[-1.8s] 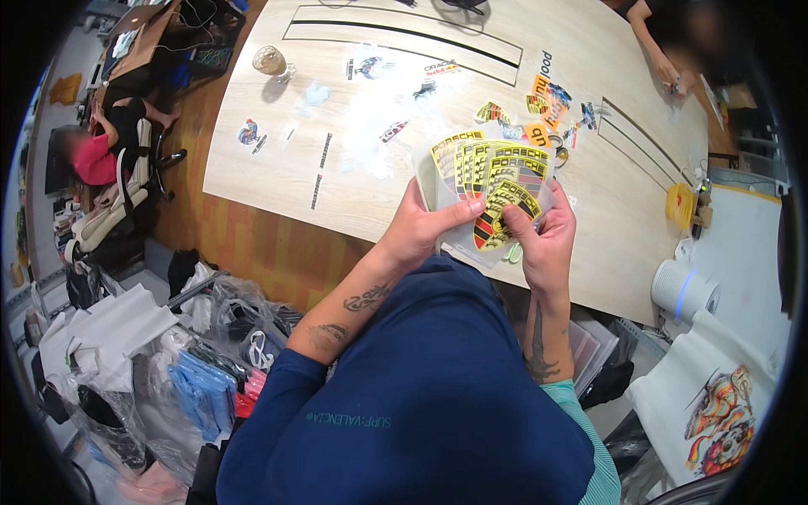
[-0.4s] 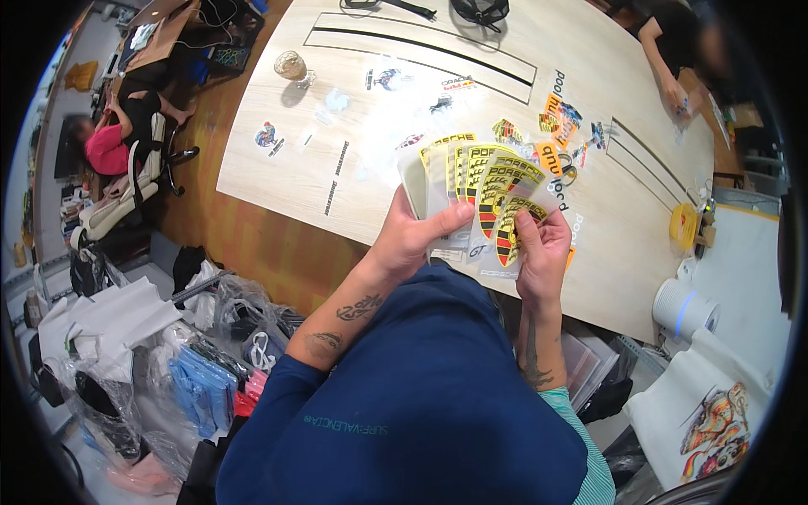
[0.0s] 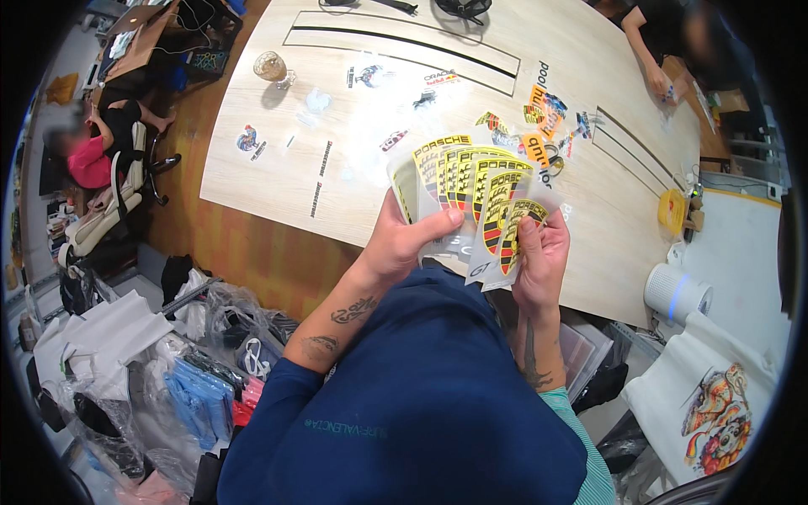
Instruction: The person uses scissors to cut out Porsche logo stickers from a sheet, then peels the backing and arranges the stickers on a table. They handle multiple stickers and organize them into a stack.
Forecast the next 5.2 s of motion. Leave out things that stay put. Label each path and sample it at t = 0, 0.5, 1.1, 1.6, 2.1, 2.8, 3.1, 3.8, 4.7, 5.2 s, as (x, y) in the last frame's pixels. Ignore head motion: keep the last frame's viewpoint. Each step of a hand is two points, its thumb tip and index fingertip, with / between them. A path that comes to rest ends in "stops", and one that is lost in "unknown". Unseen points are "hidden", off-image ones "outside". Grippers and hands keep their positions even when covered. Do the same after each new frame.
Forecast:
stack of Porsche crest stickers: (442, 181) (446, 183) (429, 170) (441, 182) (459, 192) (483, 200) (489, 196) (481, 217) (477, 204) (476, 218)
bunch of Porsche GT3 RS stickers: (514, 227) (520, 232) (520, 213) (523, 229) (545, 222) (529, 247) (527, 251) (521, 244) (565, 236) (583, 235)
left hand: (459, 215)/(459, 172) (461, 217)/(447, 184) (430, 194)/(415, 171) (451, 210)/(437, 180) (455, 212)/(444, 183) (507, 233)/(498, 207) (502, 225)/(490, 191) (511, 242)/(509, 208) (501, 231)/(503, 182) (513, 242)/(508, 211)
right hand: (522, 217)/(523, 190) (516, 222)/(531, 192) (519, 217)/(521, 197) (526, 216)/(529, 190) (559, 219)/(544, 202) (543, 233)/(561, 237) (566, 238)/(553, 244) (535, 252)/(523, 247) (574, 254)/(568, 249) (531, 262)/(546, 245)

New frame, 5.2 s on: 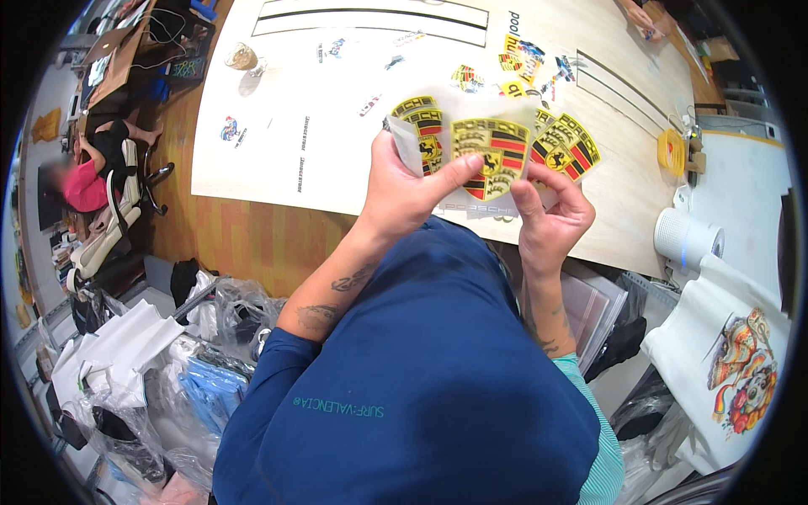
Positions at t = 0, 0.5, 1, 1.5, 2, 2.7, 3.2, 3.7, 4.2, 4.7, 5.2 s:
stack of Porsche crest stickers: (436, 141) (444, 152) (449, 145) (432, 156) (472, 141) (559, 187) (583, 201) (535, 203) (390, 178) (354, 151) (428, 118)
bunch of Porsche GT3 RS stickers: (561, 148) (554, 149) (572, 142) (534, 132) (494, 202) (633, 197) (615, 193) (564, 206) (430, 220) (418, 182) (484, 158)
left hand: (479, 159)/(471, 131) (457, 156)/(452, 121) (438, 153)/(458, 126) (413, 144)/(459, 116) (449, 131)/(480, 89) (583, 196)/(553, 130) (615, 216)/(579, 146) (576, 224)/(529, 146) (431, 206)/(396, 128) (386, 174)/(371, 103) (473, 149)/(439, 61)
right hand: (507, 183)/(522, 165) (500, 167)/(527, 146) (532, 169)/(564, 153) (510, 174)/(541, 151) (454, 249)/(478, 238) (633, 215)/(633, 204) (617, 212)/(626, 177) (574, 218)/(561, 192) (442, 233)/(426, 207) (441, 190)/(426, 177) (512, 168)/(491, 144)

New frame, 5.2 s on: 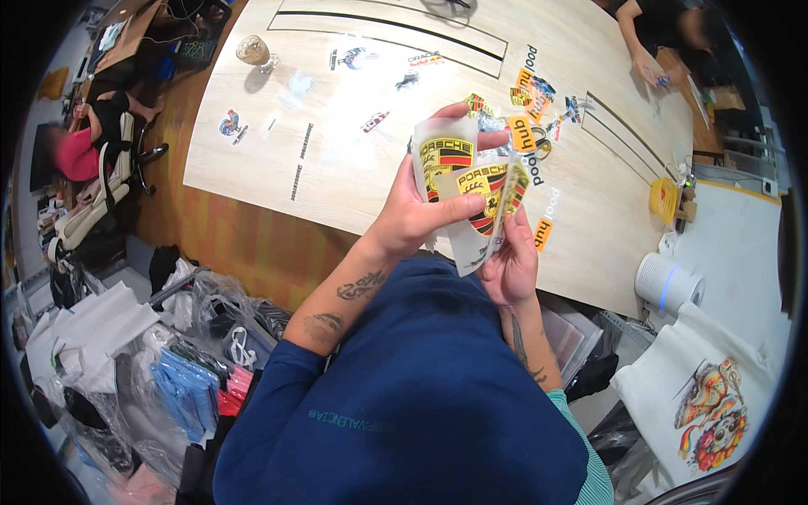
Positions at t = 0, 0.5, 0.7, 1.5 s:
stack of Porsche crest stickers: (444, 162) (539, 203) (553, 212) (499, 177)
bunch of Porsche GT3 RS stickers: (490, 206) (587, 239) (593, 245) (567, 220)
left hand: (485, 203)/(463, 103) (575, 236)/(550, 160) (583, 243)/(564, 165) (544, 216)/(514, 115)
right hand: (514, 216)/(496, 189) (595, 248)/(586, 234) (602, 256)/(592, 239) (582, 237)/(573, 213)

